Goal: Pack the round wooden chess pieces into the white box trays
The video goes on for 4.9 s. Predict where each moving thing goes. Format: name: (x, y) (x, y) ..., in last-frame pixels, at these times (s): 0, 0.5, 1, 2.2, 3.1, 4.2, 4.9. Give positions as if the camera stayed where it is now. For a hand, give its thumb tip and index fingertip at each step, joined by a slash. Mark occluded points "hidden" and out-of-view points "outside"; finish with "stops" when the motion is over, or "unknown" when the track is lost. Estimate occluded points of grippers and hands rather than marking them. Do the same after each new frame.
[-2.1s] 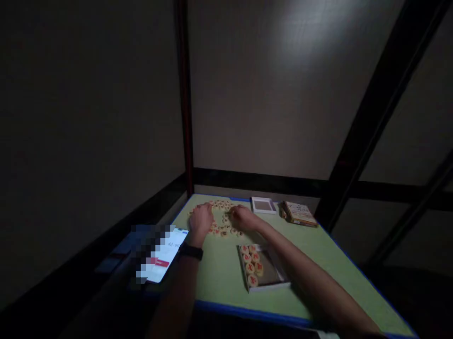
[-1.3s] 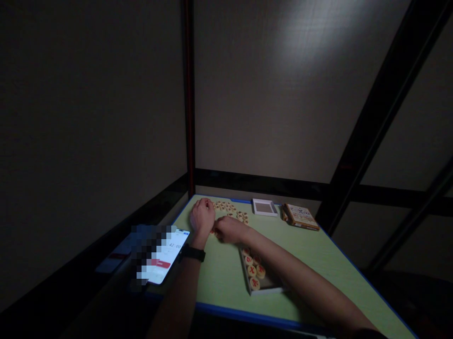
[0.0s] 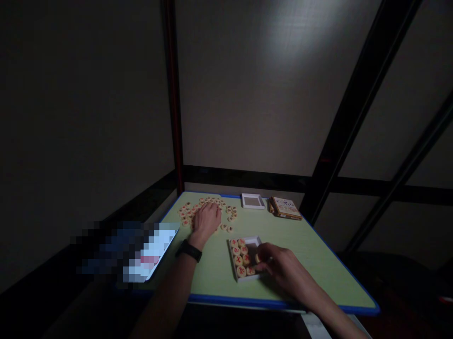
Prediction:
round wooden chess piece with red character: (257, 259) (249, 270) stops
left hand: (217, 209)/(218, 211) (217, 209)/(219, 211) (215, 210)/(216, 211) (203, 212)/(200, 208) (199, 214)/(201, 202) (197, 214)/(199, 213) (196, 211)/(198, 210)
right hand: (261, 265)/(257, 261) (250, 277)/(249, 267) unknown

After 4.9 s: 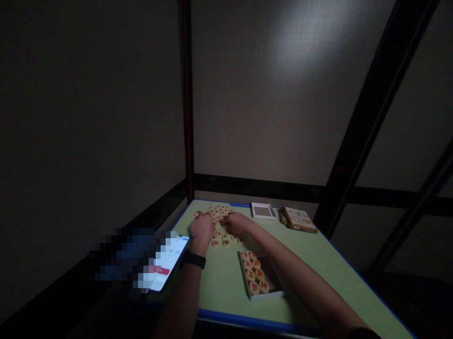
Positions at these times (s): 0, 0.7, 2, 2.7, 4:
left hand: (206, 219)/(208, 219) (234, 212)/(237, 216) (221, 227)/(224, 226) (231, 225)/(232, 219) (218, 220)/(219, 223)
right hand: (229, 226)/(225, 230) (233, 222)/(230, 212) (229, 227)/(226, 223) (235, 219)/(230, 215) (214, 215)/(213, 213)

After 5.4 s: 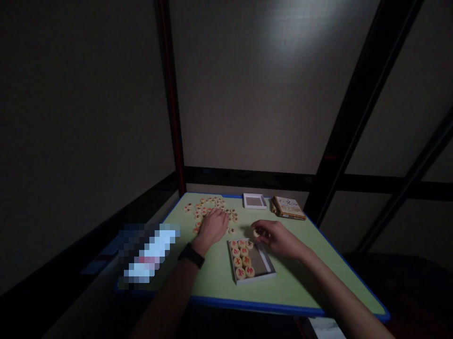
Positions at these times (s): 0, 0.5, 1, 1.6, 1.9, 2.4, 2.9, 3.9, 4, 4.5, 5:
round wooden chess piece with black character: (256, 234) (251, 241) stops
left hand: (226, 216)/(226, 222) (228, 216)/(227, 222) (228, 216)/(227, 223) (228, 217)/(227, 223) (228, 216)/(227, 223) (228, 216)/(227, 223) (222, 218)/(225, 219) (216, 214)/(218, 212) (210, 206)/(212, 205) (206, 198)/(207, 199) (206, 203)/(209, 202)
right hand: (259, 238)/(252, 232) (249, 251)/(249, 241) (249, 249)/(248, 241) (255, 247)/(246, 238) (257, 247)/(246, 239) (260, 244)/(248, 234) (257, 236)/(249, 235) (257, 220)/(252, 219) (257, 219)/(253, 219) (256, 221)/(253, 222) (255, 223)/(252, 224)

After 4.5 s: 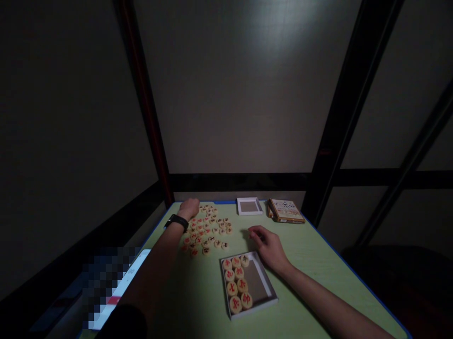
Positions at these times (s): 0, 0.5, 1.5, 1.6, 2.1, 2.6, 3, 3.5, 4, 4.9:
round wooden chess piece: hidden hidden hidden hidden hidden hidden (210, 203) (243, 235) (246, 235) (253, 257)
left hand: (195, 208)/(197, 208) (196, 213)/(199, 211) (200, 221)/(203, 216) (199, 221)/(203, 217) (200, 220)/(205, 216) (202, 217)/(206, 217) (209, 207)/(212, 206) (246, 234)/(244, 225) (242, 238)/(243, 225) (244, 230)/(240, 230)
right hand: (251, 232)/(247, 233) (250, 234)/(246, 234) (248, 238)/(242, 239) (248, 238)/(242, 238) (247, 240)/(240, 240) (247, 239)/(241, 240) (248, 236)/(243, 236) (247, 239)/(237, 227) (245, 239)/(241, 231) (255, 265)/(251, 257)

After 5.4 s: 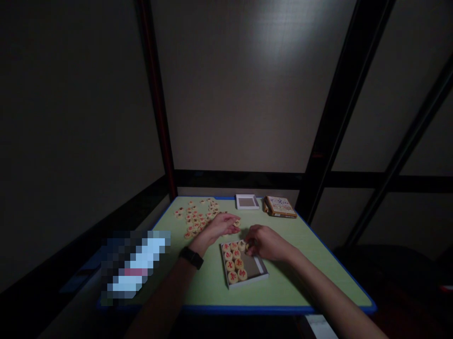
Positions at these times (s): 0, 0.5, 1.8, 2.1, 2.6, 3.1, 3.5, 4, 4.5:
round wooden chess piece with black character: (238, 226) (238, 226) (240, 230) (245, 228) (251, 236) (248, 242) stops
left hand: (239, 220)/(239, 220) (240, 222)/(241, 221) (242, 228)/(244, 227) (245, 227)/(245, 225) (248, 232)/(247, 227) (241, 233)/(241, 233) (241, 242)/(242, 240) (239, 236)/(240, 237) (239, 237)/(242, 240)
right hand: (252, 250)/(247, 248) (255, 248)/(249, 249) (254, 248)/(246, 244) (248, 236)/(240, 226) (252, 241)/(249, 238) (251, 247)/(251, 248) (251, 248)/(251, 248) (247, 249)/(246, 247) (254, 247)/(248, 246)

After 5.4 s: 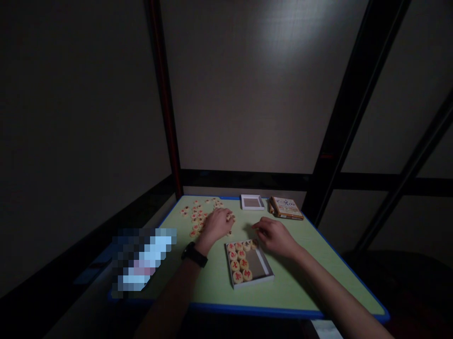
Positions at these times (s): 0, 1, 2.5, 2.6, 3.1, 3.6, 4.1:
round wooden chess piece: hidden hidden hidden hidden (222, 205) (231, 205) (250, 219)
left hand: (230, 218)/(232, 216) (227, 220)/(227, 213) (205, 216)/(208, 217) (206, 215)/(208, 218) (203, 210)/(206, 212) (206, 204)/(210, 206) (220, 216)/(224, 216)
right hand: (260, 232)/(252, 231) (260, 233)/(253, 233) (225, 210)/(220, 212) (226, 209)/(220, 211) (225, 210)/(221, 212) (231, 207)/(226, 206) (253, 224)/(245, 219)

